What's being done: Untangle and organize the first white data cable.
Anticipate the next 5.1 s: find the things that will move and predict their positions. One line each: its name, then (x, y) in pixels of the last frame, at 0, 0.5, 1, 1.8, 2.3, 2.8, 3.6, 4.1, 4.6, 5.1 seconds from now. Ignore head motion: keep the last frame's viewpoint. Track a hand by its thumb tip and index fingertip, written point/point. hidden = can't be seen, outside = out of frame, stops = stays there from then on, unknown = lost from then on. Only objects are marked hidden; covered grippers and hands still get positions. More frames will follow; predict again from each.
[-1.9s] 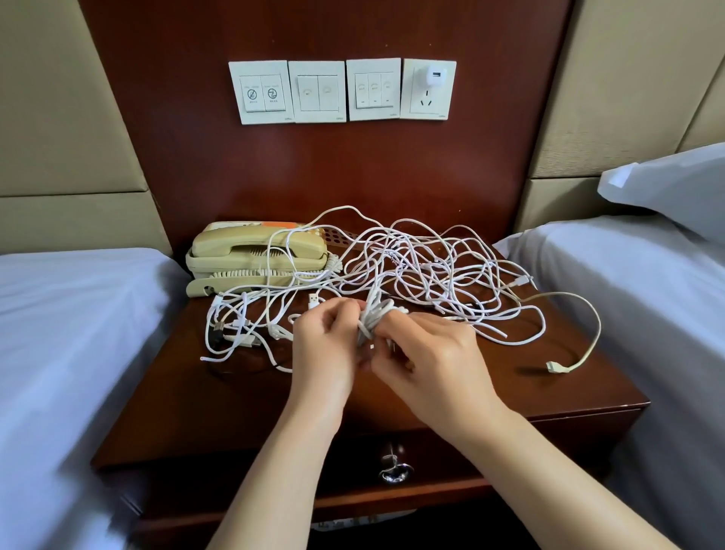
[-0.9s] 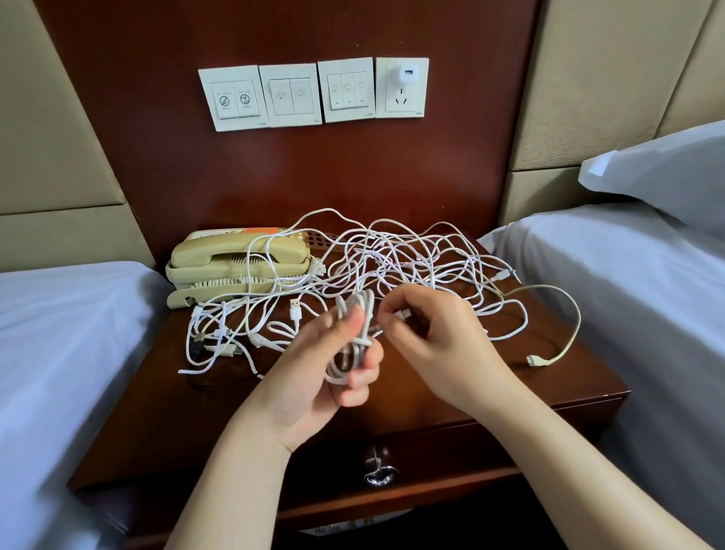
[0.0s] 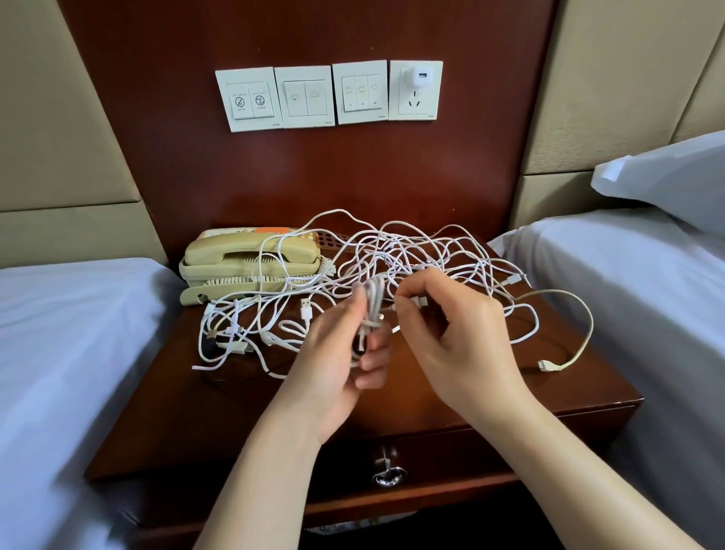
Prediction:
coiled white data cable: (370, 318) (362, 332) (373, 353) (371, 337) (372, 343) (364, 337) (366, 333) (362, 338) (360, 336) (364, 326)
left hand: (366, 284)/(385, 309) (364, 309)/(385, 333) (381, 369)/(400, 368) (376, 331)/(397, 339) (372, 343)/(393, 358) (365, 331)/(383, 354) (365, 329)/(377, 336) (364, 332)/(382, 338) (362, 334)/(381, 337) (371, 318)/(383, 328)
right hand: (401, 298)/(397, 306) (378, 329)/(370, 332) (380, 351)/(390, 365) (388, 323)/(386, 330) (380, 330)/(392, 342) (381, 332)/(377, 346) (381, 331)/(377, 323) (378, 327)/(377, 335) (376, 329)/(375, 330) (383, 328)/(385, 315)

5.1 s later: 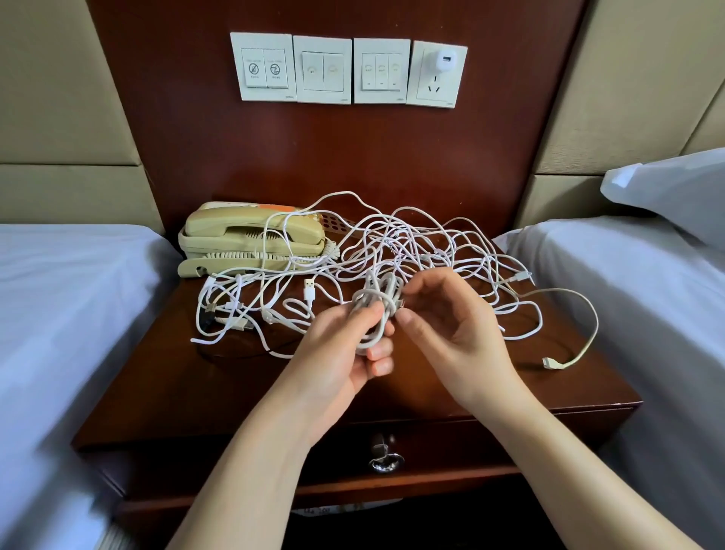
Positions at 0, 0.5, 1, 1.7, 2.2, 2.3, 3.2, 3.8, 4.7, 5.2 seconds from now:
coiled white data cable: (377, 308) (382, 314) (391, 336) (381, 321) (389, 324) (387, 323) (362, 337) (373, 340) (384, 319) (374, 322)
left hand: (384, 301)/(397, 312) (384, 304)/(403, 314) (401, 320)/(420, 332) (381, 315)/(405, 330) (387, 316)/(410, 332) (386, 317)/(410, 330) (368, 321)/(384, 354) (381, 331)/(396, 363) (387, 325)/(410, 324) (363, 303)/(389, 315)
right hand: (396, 313)/(401, 298) (404, 300)/(398, 300) (408, 300)/(417, 304) (383, 312)/(392, 323) (394, 311)/(411, 325) (392, 312)/(409, 328) (381, 345)/(372, 327) (392, 355)/(381, 329) (400, 307)/(395, 316) (387, 325)/(382, 316)

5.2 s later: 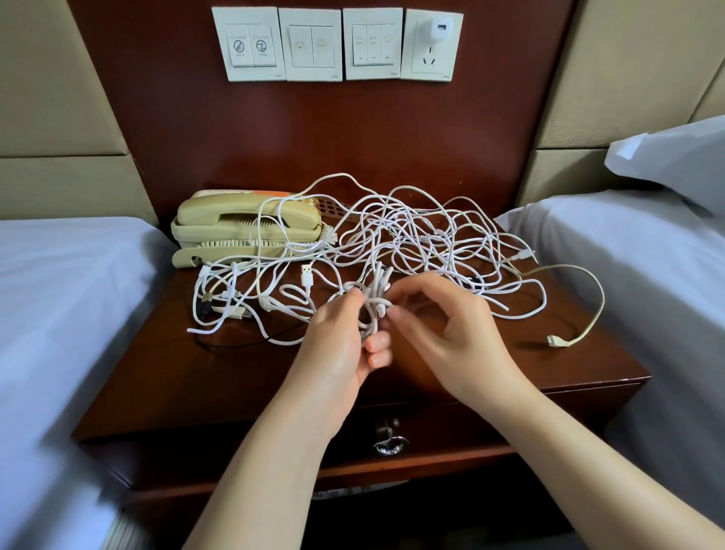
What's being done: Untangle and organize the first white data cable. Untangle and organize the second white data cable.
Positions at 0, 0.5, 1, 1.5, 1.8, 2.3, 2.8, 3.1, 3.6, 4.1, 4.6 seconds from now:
coiled white data cable: (373, 304) (381, 302) (405, 309) (400, 314) (411, 323) (414, 295) (482, 265) (573, 237) (584, 265) (580, 268) (547, 275)
tangled pile of white cables: (393, 242) (393, 242) (393, 242) (393, 242) (393, 242) (393, 242) (393, 242) (393, 242) (380, 246) (377, 252) (364, 256)
cream-colored cable: (602, 293) (602, 293) (602, 293) (602, 293) (602, 293) (602, 293) (602, 293) (602, 293) (565, 316) (565, 327) (525, 345)
left hand: (361, 285)/(388, 296) (370, 293)/(398, 301) (396, 307)/(410, 327) (388, 307)/(420, 314) (404, 316)/(431, 315) (414, 289)/(437, 280) (491, 271)/(503, 251) (553, 240)/(567, 231) (549, 222)/(547, 243) (529, 253)/(515, 276) (471, 284)/(476, 306)
right hand: (386, 307)/(380, 297) (410, 284)/(401, 286) (415, 284)/(421, 295) (417, 287)/(415, 287) (421, 290)/(418, 287) (425, 281)/(420, 247) (493, 256)/(500, 262) (599, 225)/(592, 230) (611, 253)/(604, 260) (611, 255)/(597, 264) (573, 260)/(560, 270)

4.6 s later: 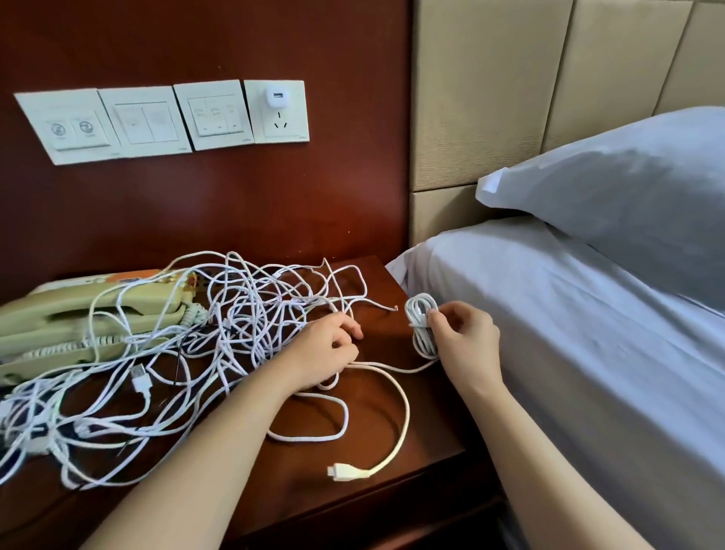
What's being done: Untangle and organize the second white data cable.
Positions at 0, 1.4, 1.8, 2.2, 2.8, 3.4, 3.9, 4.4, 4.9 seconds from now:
coiled white data cable: (421, 324) (394, 312) stops
long loose white data cable: hidden hidden hidden hidden (115, 438) (37, 384) (84, 401) (27, 418) outside
tangled pile of white cables: (238, 331) (234, 328) (233, 322) (229, 325) (229, 325) (229, 325) (199, 323) (149, 345) (149, 345)
cream-colored cable: (406, 408) (378, 389) (392, 383) (361, 394) stops
left hand: (348, 347)/(345, 376) (344, 314)/(348, 328) (338, 312)/(353, 318) (244, 387)/(254, 371) (104, 450)/(113, 413) (30, 382)/(25, 408) (73, 399)/(123, 457) outside/(7, 498) outside
right hand: (436, 309)/(426, 321) (396, 293)/(404, 304) (400, 314)/(404, 302) (359, 381)/(355, 359) (138, 443)/(141, 407) (116, 341)/(136, 349) (194, 338)/(171, 315) (121, 370)/(129, 402) (64, 455)/(80, 480)

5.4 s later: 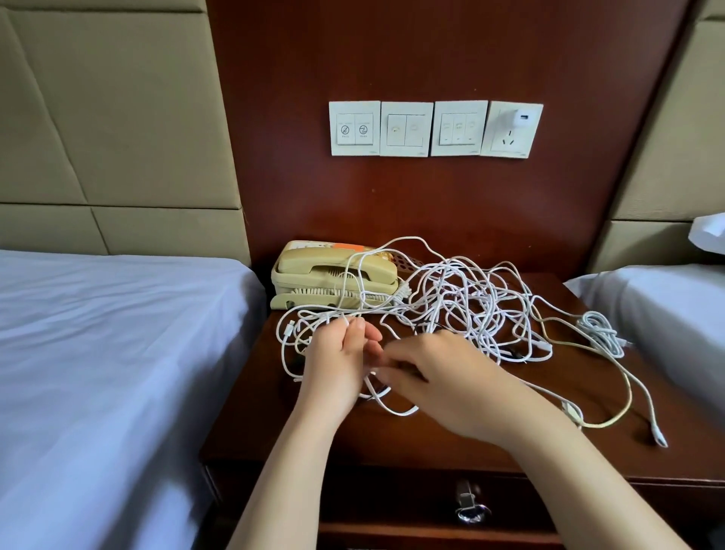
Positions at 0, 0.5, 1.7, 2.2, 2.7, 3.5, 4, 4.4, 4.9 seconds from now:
long loose white data cable: (374, 369) (390, 329) (358, 230) (313, 320) (324, 267) (269, 266) (262, 284) (270, 299) (273, 302)
tangled pile of white cables: (447, 304) (447, 304) (447, 304) (447, 304) (447, 304) (447, 304) (447, 304) (421, 321) (414, 327)
left hand: (354, 320)/(378, 341) (385, 303)/(402, 353) (253, 306)/(272, 323) (295, 294)/(308, 328) (261, 297)/(272, 319) (269, 304)/(285, 311) (265, 296)/(283, 308) (245, 296)/(263, 307) (243, 297)/(260, 306)
right hand: (370, 367)/(397, 389) (385, 300)/(398, 328) (411, 174)/(420, 193) (323, 302)/(337, 307) (414, 245)/(417, 256) (316, 273)/(327, 282) (340, 283)/(346, 288) (398, 229)/(402, 237) (389, 238)/(398, 238)

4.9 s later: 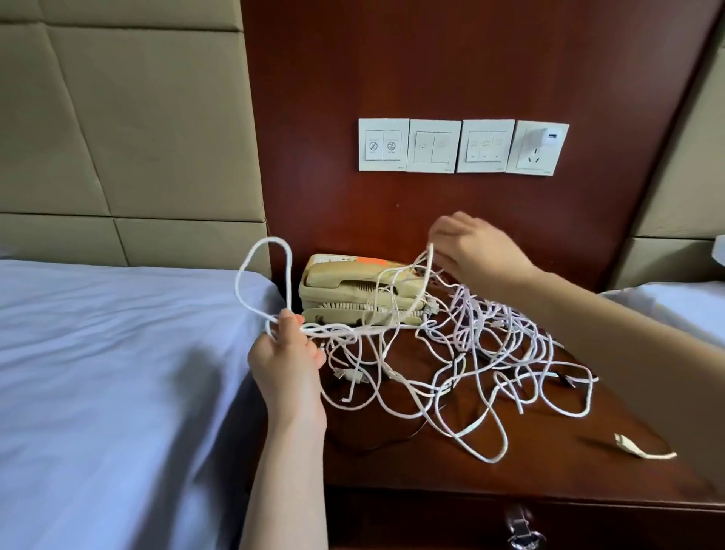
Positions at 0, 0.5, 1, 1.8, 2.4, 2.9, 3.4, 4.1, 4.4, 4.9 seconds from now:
long loose white data cable: (317, 318) (368, 316) (381, 325) (343, 325) (476, 396) (489, 371) (533, 394) (484, 380) (469, 378) (448, 401)
left hand: (286, 312)/(305, 322) (359, 305)/(368, 339) (389, 329)/(377, 339) (350, 319)/(355, 334) (473, 380)/(476, 402) (464, 349)/(476, 361) (457, 345)/(482, 371) (469, 358)/(475, 406) (473, 352)/(489, 409) (435, 335)/(463, 362)
right hand: (428, 253)/(436, 254) (379, 322)/(390, 331) (415, 322)/(406, 330) (454, 291)/(447, 293) (507, 355)/(476, 371) (517, 340)/(488, 355) (598, 343)/(599, 373) (478, 376)/(481, 403) (475, 356)/(480, 391) (448, 424)/(442, 450)

